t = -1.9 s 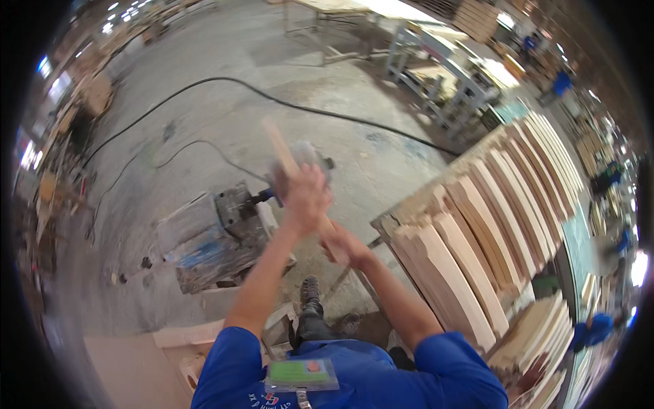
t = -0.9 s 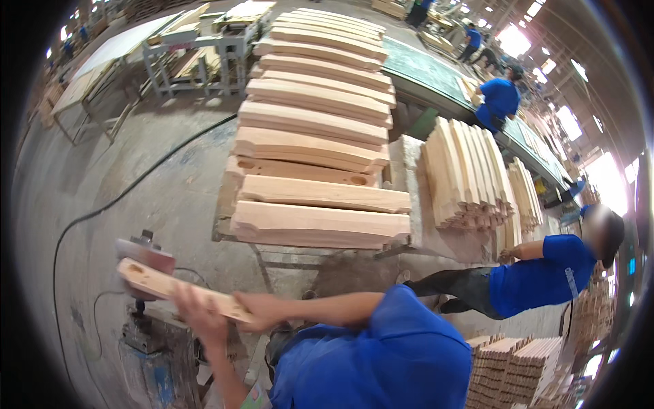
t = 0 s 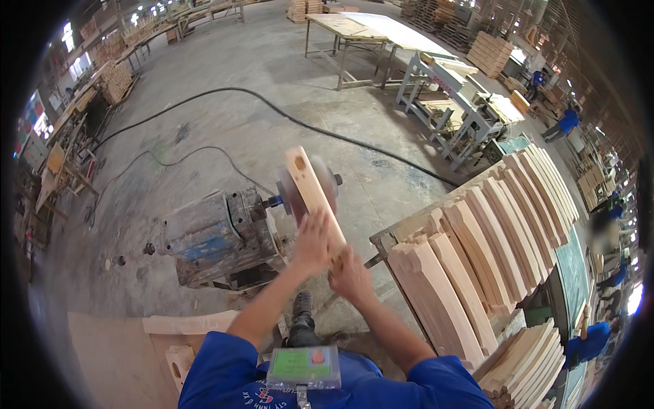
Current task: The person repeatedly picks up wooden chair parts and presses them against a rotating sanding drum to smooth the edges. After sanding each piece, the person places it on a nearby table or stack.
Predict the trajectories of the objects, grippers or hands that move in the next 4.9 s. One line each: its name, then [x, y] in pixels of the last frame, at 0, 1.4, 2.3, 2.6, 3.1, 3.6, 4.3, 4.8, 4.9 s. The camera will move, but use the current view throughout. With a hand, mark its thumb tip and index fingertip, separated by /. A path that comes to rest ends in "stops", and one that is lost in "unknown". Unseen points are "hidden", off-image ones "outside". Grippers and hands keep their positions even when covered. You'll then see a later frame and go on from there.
curved slotted wooden chair rail: [318, 208] [324, 236] [266, 271] [290, 180] [316, 221] [320, 217] [329, 242] stops
left hand: [332, 241]/[326, 214] [336, 222]/[340, 209] [333, 267]/[336, 238] [333, 201]/[328, 180] [354, 239]/[354, 220] [348, 235]/[345, 217] [333, 231]/[317, 224] [342, 229]/[340, 210] [345, 227]/[344, 207]
right hand: [331, 272]/[349, 246] [342, 303]/[343, 280] [366, 267]/[349, 238] [325, 232]/[337, 211] [348, 270]/[335, 272] [345, 269]/[351, 235] [355, 313]/[375, 279] [358, 302]/[360, 286] [360, 305]/[358, 289]

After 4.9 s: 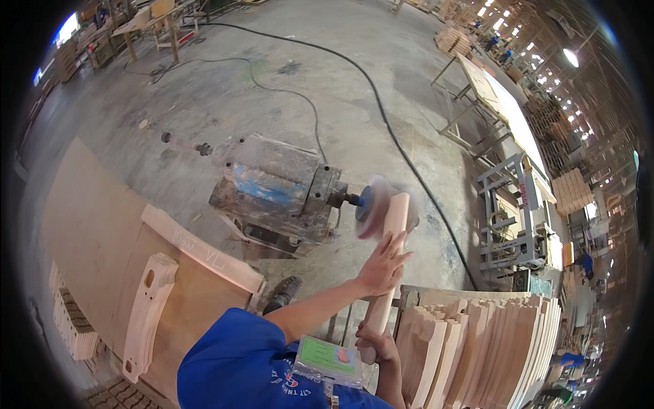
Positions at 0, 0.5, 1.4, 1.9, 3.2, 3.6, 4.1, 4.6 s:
curved slotted wooden chair rail: [385, 274] [388, 260] [131, 330] [158, 325] hidden [146, 313] stops
curved slotted wooden chair rail: [424, 360] [424, 360] [424, 360] [424, 360] [438, 408] [421, 369] [397, 295] [388, 271]
left hand: [399, 268]/[411, 252] [397, 261]/[388, 228] [145, 318]/[125, 295] [149, 279]/[131, 247] [412, 378]/[414, 362] [432, 337]/[431, 330] [399, 274]/[416, 278] [397, 271]/[402, 242]
right hand: [360, 335]/[365, 321] [364, 330]/[385, 308] [303, 348]/[305, 320] [299, 353]/[309, 332] outside/[423, 389] [396, 397]/[373, 375] [342, 355]/[380, 343] [367, 321]/[354, 308]

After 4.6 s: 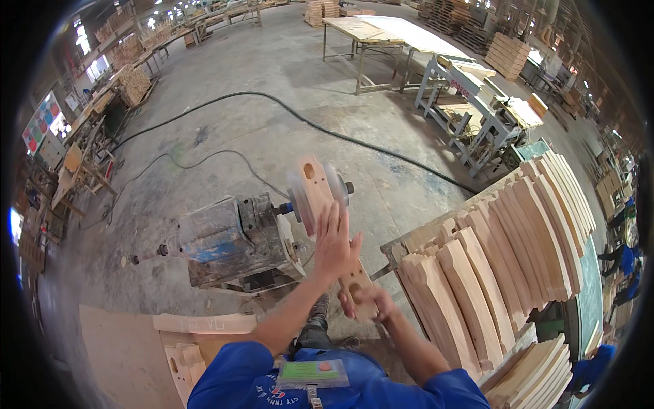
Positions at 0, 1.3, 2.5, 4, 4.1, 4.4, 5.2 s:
curved slotted wooden chair rail: [334, 240] [321, 215] [339, 245] [333, 243] [335, 253] [322, 212] [344, 257]
left hand: [357, 233]/[342, 207] [344, 211]/[337, 191] [348, 239]/[352, 225] [350, 275]/[346, 251] [354, 289]/[351, 263] [359, 225]/[357, 209] [353, 283]/[339, 257]
right hand: [359, 293]/[343, 289] [343, 263]/[323, 255] [359, 318]/[363, 286] [338, 298]/[355, 277] [341, 312]/[360, 289] [360, 241]/[332, 250] [354, 321]/[371, 292]

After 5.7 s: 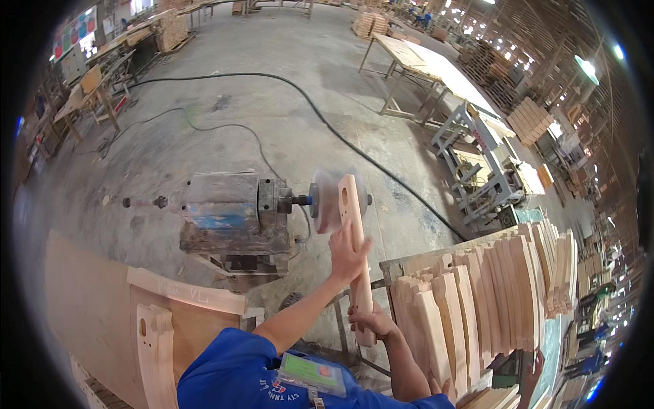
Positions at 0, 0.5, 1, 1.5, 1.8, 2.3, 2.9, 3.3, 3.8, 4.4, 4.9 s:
curved slotted wooden chair rail: [358, 258] [351, 259] [334, 277] [208, 391] [181, 393] [170, 384] [162, 345] stops
curved slotted wooden chair rail: hidden hidden hidden hidden [449, 297] [449, 297] [449, 297] [449, 297] [441, 310] [372, 251] [344, 219]
left hand: [356, 236]/[351, 219] [363, 244]/[368, 232] [330, 293]/[340, 262] [228, 379]/[209, 363] [200, 380]/[176, 372] [189, 374]/[168, 365] [157, 326]/[144, 315] [293, 307]/[294, 295] [419, 314]/[419, 318] [368, 258]/[377, 258] [355, 257]/[353, 233]
right hand: [351, 318]/[352, 300] [351, 319]/[352, 306] [367, 331]/[347, 317] [321, 299]/[308, 287] [310, 319]/[303, 307] [314, 329]/[311, 316] [353, 332]/[358, 318] [408, 338]/[428, 331] [404, 334]/[441, 328] [345, 324]/[372, 306] [333, 279]/[353, 270]

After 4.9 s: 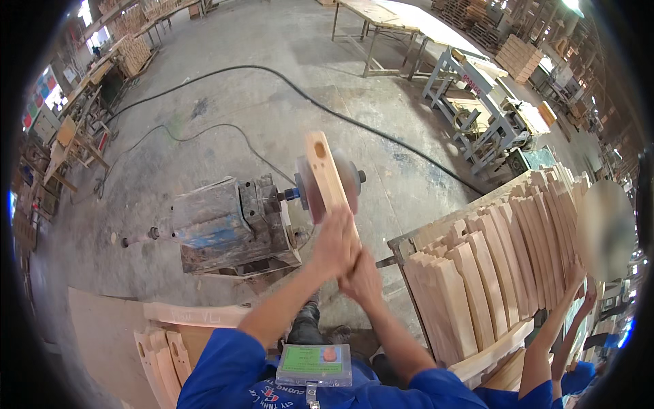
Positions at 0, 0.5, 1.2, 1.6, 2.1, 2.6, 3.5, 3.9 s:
curved slotted wooden chair rail: [336, 202] [333, 218] [353, 251] [334, 227] [355, 242] [351, 246] [345, 253] [339, 182]
left hand: [356, 243]/[349, 217] [367, 236]/[366, 220] [363, 293]/[357, 264] [363, 236]/[345, 200] [355, 220]/[344, 210] [361, 233]/[363, 222] [358, 275]/[385, 267] [364, 204]/[351, 171]
right hand: [337, 271]/[358, 256] [367, 256]/[337, 261] [355, 316]/[376, 290] [374, 271]/[342, 273] [368, 310]/[358, 285] [359, 311]/[364, 282] [396, 320]/[377, 308] [362, 229]/[340, 226]

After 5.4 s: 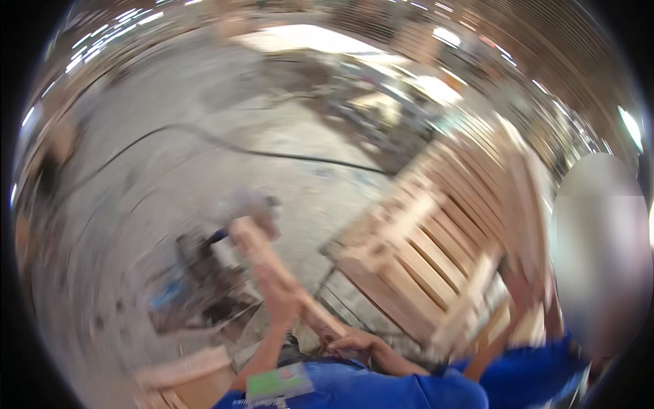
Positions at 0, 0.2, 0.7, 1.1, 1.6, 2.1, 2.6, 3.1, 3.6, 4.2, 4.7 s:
curved slotted wooden chair rail: [286, 281] [292, 284] [275, 260] [276, 257] [277, 279] [229, 331] outside outside outside hidden hidden
left hand: [290, 280]/[258, 266] [261, 254]/[267, 257] [275, 250]/[261, 234] [271, 249]/[272, 233] [263, 254]/[243, 241] [214, 313]/[221, 302] [210, 408]/[179, 405] outside [228, 356]/[217, 347] [339, 290]/[336, 275] [334, 295]/[332, 285]
right hand: [328, 349]/[312, 325] [320, 345]/[320, 308] [316, 322]/[306, 290] [304, 325]/[298, 292] [305, 331]/[299, 296] [292, 369]/[275, 340] [297, 379]/[271, 361] [307, 370]/[289, 353] [297, 373]/[285, 354] [346, 337]/[347, 314] [438, 278]/[455, 257]

